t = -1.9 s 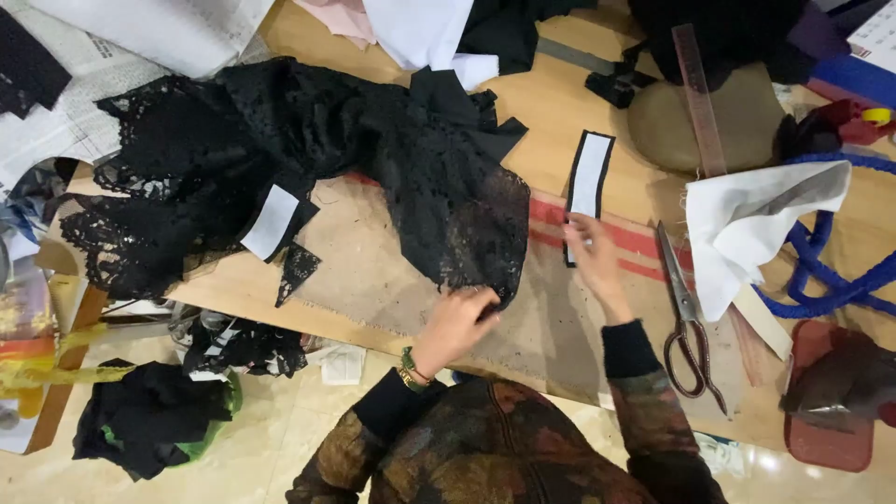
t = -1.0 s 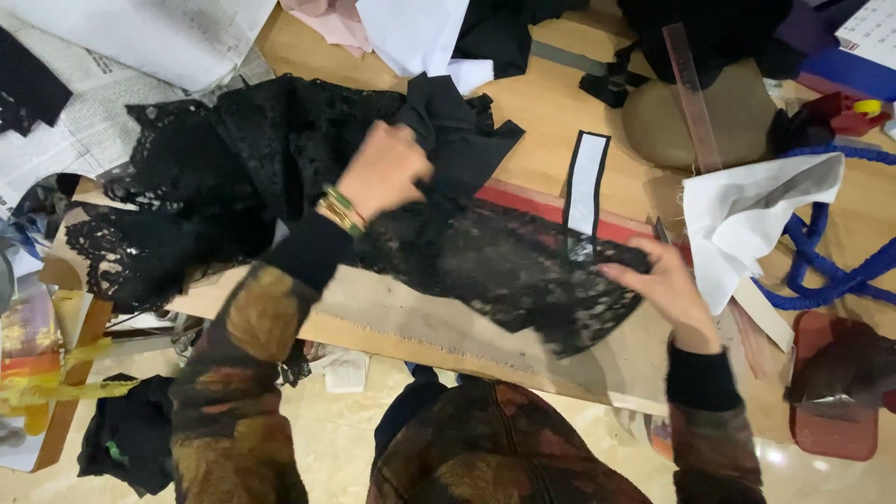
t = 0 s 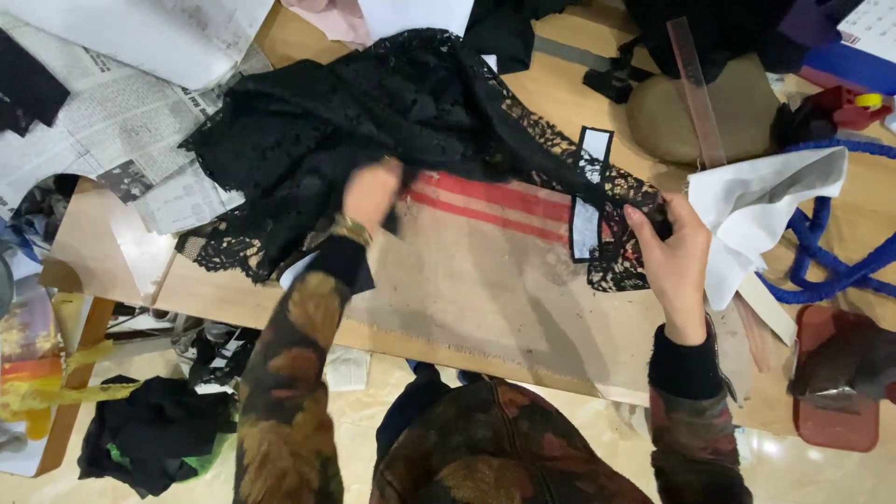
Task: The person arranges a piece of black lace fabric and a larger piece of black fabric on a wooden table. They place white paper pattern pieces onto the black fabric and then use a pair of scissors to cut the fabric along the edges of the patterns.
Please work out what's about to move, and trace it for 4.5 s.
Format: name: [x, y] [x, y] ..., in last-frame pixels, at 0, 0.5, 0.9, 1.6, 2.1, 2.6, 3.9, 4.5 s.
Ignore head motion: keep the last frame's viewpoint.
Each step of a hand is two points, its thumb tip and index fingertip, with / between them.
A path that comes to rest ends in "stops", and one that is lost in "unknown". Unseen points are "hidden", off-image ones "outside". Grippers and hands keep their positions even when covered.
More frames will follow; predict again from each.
black lace fabric: [385, 126] [356, 130] [352, 138] [343, 135] [354, 128] [358, 129] [340, 128] [337, 131]
left hand: [389, 174]/[393, 170] [360, 152]/[344, 142] [424, 222]/[413, 193] [381, 184]/[391, 191] [373, 162]/[374, 148] [470, 252]/[458, 217] [430, 269]/[401, 246] [428, 267]/[400, 250]
right hand: [632, 207]/[645, 199] [480, 300]/[476, 278] [503, 204]/[504, 199] [501, 182]/[500, 185] [550, 156]/[554, 131] [469, 249]/[468, 213] [498, 206]/[440, 204] [523, 213]/[475, 210]

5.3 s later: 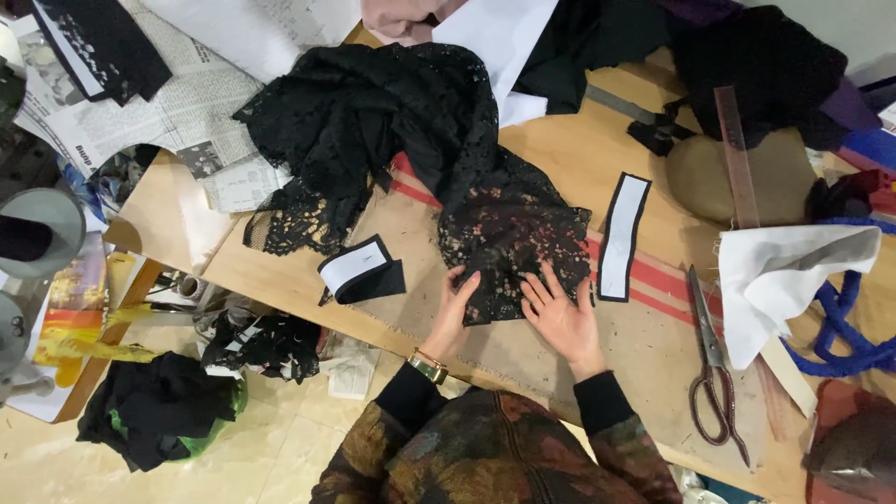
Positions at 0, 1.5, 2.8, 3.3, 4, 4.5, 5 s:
black lace fabric: [406, 140] [415, 139] [411, 137] [412, 131] [411, 116] [371, 108] [368, 110]
left hand: [479, 271]/[466, 269] [496, 276]/[526, 271] [538, 297]/[550, 301] [536, 303]/[556, 309] [508, 176]/[514, 190] [402, 87]/[371, 72] [363, 285]/[330, 257]
right hand: [590, 278]/[542, 263] [592, 263]/[526, 239] [619, 218]/[570, 190] [604, 243]/[545, 217] [613, 277]/[560, 262] [632, 248]/[652, 248] [617, 233]/[626, 230]

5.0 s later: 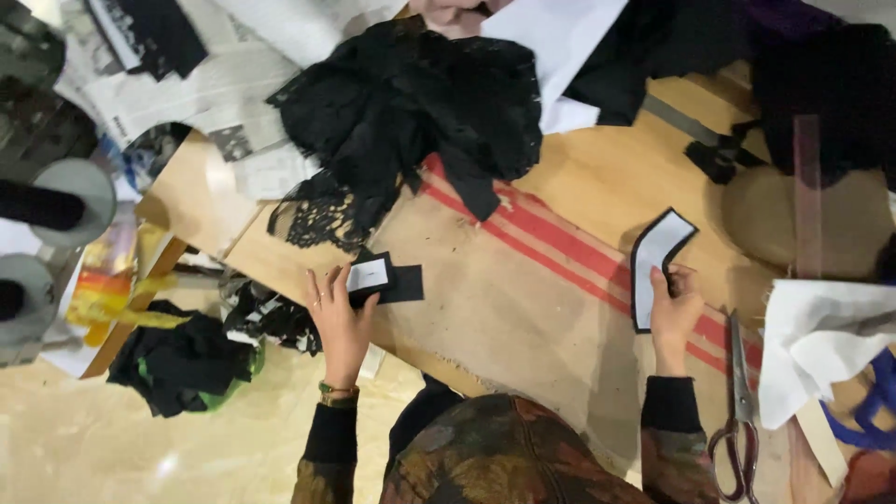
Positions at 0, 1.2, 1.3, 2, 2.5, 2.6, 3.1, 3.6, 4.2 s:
black lace fabric: [406, 115] [406, 115] [406, 115] [390, 96] [384, 101] stops
large plain black fabric: [637, 49] [637, 49] [637, 49] [637, 49] [633, 50] [636, 47] [635, 111] [578, 219] [512, 212]
white pattern strip on black backing: [652, 263] [573, 272] [672, 248] [774, 242] stops
second white pattern strip on black backing: [375, 277] [579, 310] [611, 302] [760, 262] stops
left hand: [381, 296]/[350, 265] [511, 241]/[517, 243] [534, 209]/[548, 199] [481, 132]/[482, 111] [481, 124]/[479, 109] [481, 127]/[479, 110] [480, 128]/[479, 112] [496, 154]/[487, 134] [402, 239]/[395, 225]
right hand: [658, 270]/[668, 268] [610, 302]/[606, 290] [712, 265]/[717, 262] [666, 100]/[680, 98] [705, 47]/[699, 65] [731, 35]/[724, 57] [661, 246]/[663, 256] [520, 388]/[555, 398] [601, 290]/[593, 274]

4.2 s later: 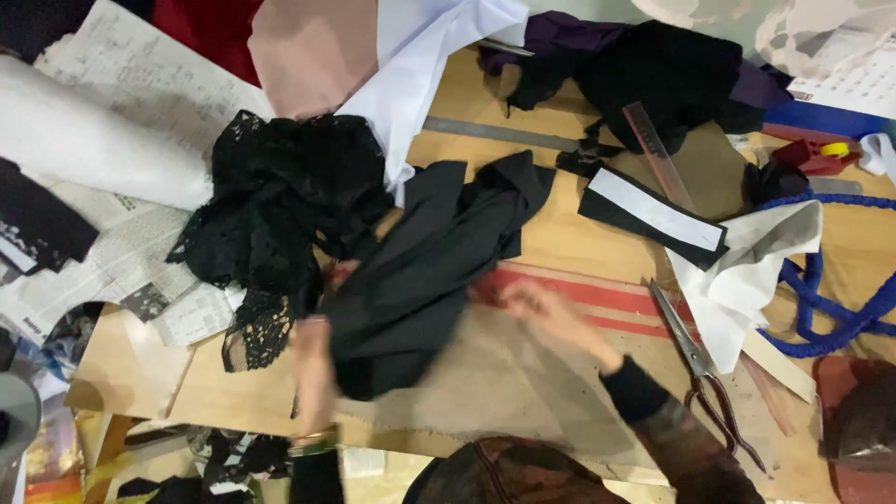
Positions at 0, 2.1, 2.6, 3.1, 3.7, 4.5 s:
large plain black fabric: [427, 266] [382, 184] [364, 182] [437, 289] [433, 302] [405, 233]
left hand: [323, 332]/[315, 321] [26, 214]/[30, 160] outside [225, 363]/[226, 325] outside/[408, 482] [404, 384]/[406, 376]

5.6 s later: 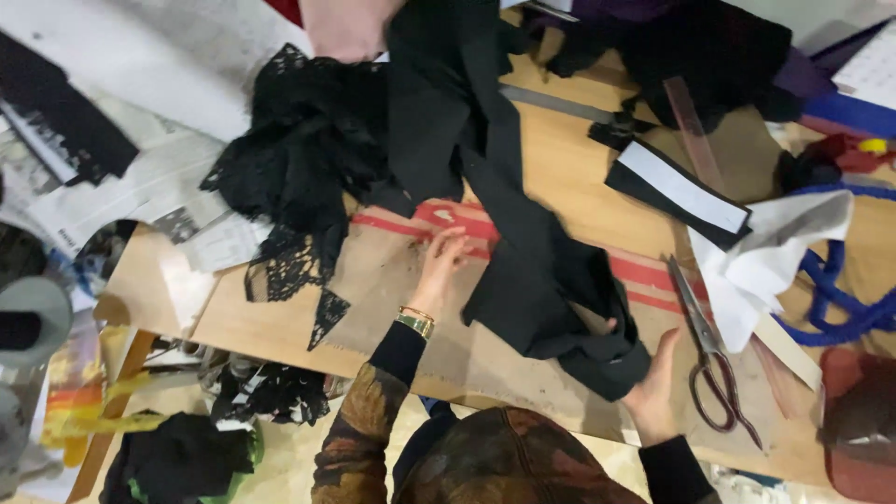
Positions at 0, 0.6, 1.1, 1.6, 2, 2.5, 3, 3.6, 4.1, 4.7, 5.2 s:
large plain black fabric: [497, 196] [519, 181] [388, 121] [382, 158] [382, 159] [391, 174] [395, 216] [409, 228] [413, 228] [402, 250] [390, 260]
tailor's scissors with dark red handles: [707, 347] [707, 347] [707, 347] [713, 340] [740, 346] stops
left hand: [465, 236]/[464, 228] [503, 188]/[527, 181] [139, 50]/[133, 30] [248, 233]/[230, 224] [325, 222]/[322, 219] [278, 204]/[278, 208] [257, 281]/[269, 291] [243, 304]/[249, 322] [428, 307]/[415, 282] [532, 355]/[528, 315] [522, 355]/[517, 318]
right hand: [685, 331]/[618, 311] [883, 418]/[799, 390] [740, 322]/[739, 313] [696, 324]/[711, 310] [706, 308]/[721, 301] [674, 290]/[677, 292] [689, 339]/[686, 335] [703, 381]/[712, 375] [685, 381]/[697, 379] [644, 279]/[657, 282] [644, 269]/[656, 255]

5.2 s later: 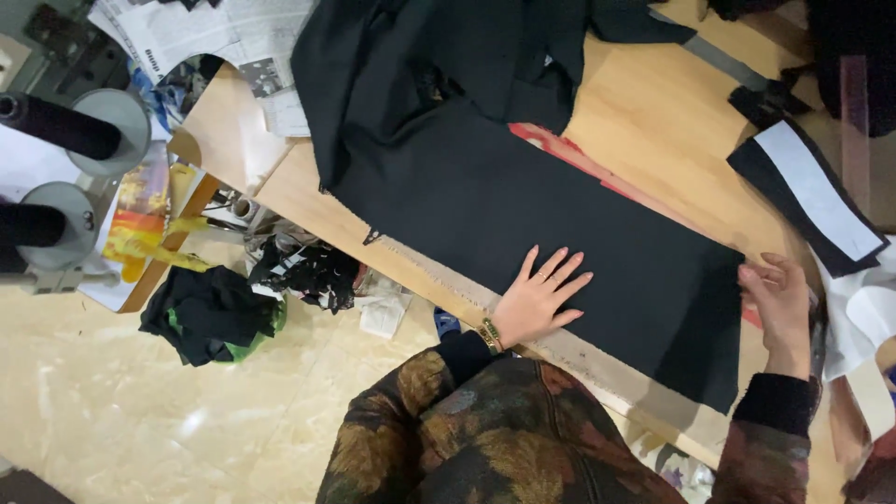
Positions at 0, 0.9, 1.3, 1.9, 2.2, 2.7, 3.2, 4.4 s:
large plain black fabric: [469, 175] [543, 150] [581, 150] [626, 155] stops
white pattern strip on black backing: [816, 192] [816, 192] [816, 192] [819, 192] [809, 195] [731, 288] [680, 341] [688, 302]
left hand: [583, 313]/[591, 274] [604, 312]/[616, 275] [630, 331]/[641, 285] [689, 414]/[710, 380] [699, 371]/[703, 361] [711, 316]/[704, 308] [666, 346]/[663, 333] [598, 231]/[601, 221]
right hand: [745, 266]/[763, 255] [791, 274]/[812, 267] [733, 305]/[780, 309] [846, 236]/outside [845, 219]/[873, 221] [776, 304]/[764, 310] [746, 325]/[764, 324] [766, 357]/[796, 349]

